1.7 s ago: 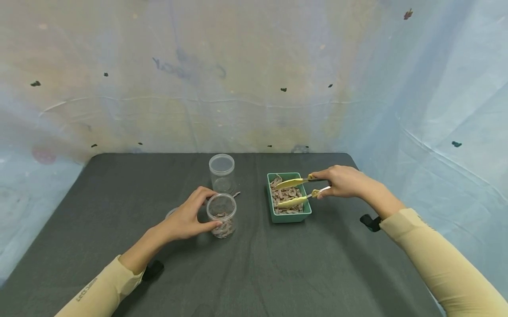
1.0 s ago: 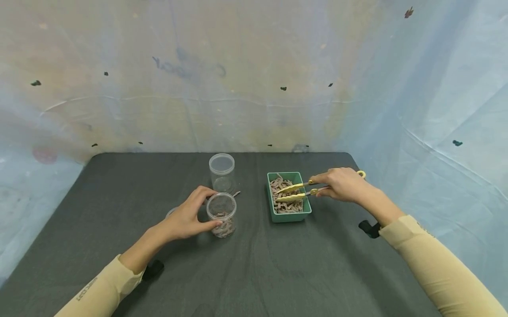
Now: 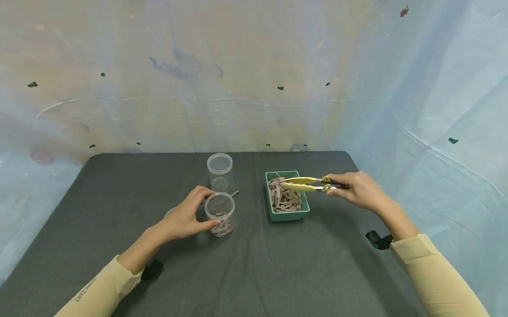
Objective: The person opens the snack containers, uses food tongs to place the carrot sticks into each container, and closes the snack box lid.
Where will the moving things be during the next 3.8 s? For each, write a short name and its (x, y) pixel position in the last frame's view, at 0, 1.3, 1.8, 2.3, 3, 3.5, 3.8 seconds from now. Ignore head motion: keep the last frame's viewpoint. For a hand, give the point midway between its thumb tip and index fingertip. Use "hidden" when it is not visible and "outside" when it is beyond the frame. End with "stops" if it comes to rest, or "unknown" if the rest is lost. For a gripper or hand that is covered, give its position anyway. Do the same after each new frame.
yellow-tipped food tongs: (324, 185) (295, 171) (270, 178) (261, 187) (261, 191) (273, 185) (300, 181)
bunch of brownish snack sticks: (281, 183) (246, 172) (220, 187) (213, 199) (215, 205) (220, 212) hidden
right hand: (324, 187) (298, 175) (273, 181) (262, 191) (262, 195) (276, 188) (301, 184)

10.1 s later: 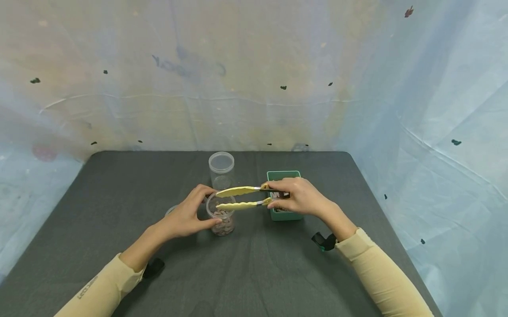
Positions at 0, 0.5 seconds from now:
yellow-tipped food tongs: (264, 195) (288, 184)
right hand: (265, 198) (289, 187)

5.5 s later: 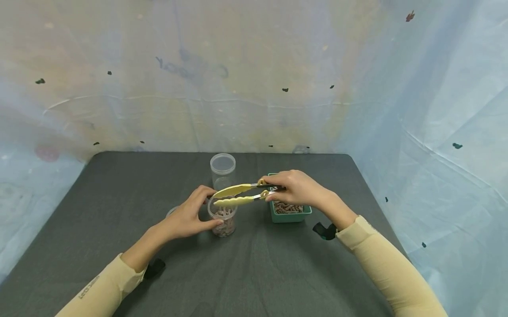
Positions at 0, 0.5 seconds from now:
yellow-tipped food tongs: (260, 191) (297, 188)
right hand: (261, 194) (298, 189)

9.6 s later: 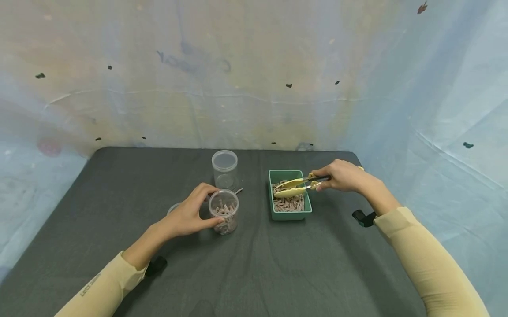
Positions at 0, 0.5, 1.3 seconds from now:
bunch of brownish snack sticks: (280, 190) (282, 188) (283, 180)
right hand: (311, 184) (318, 184) (321, 179)

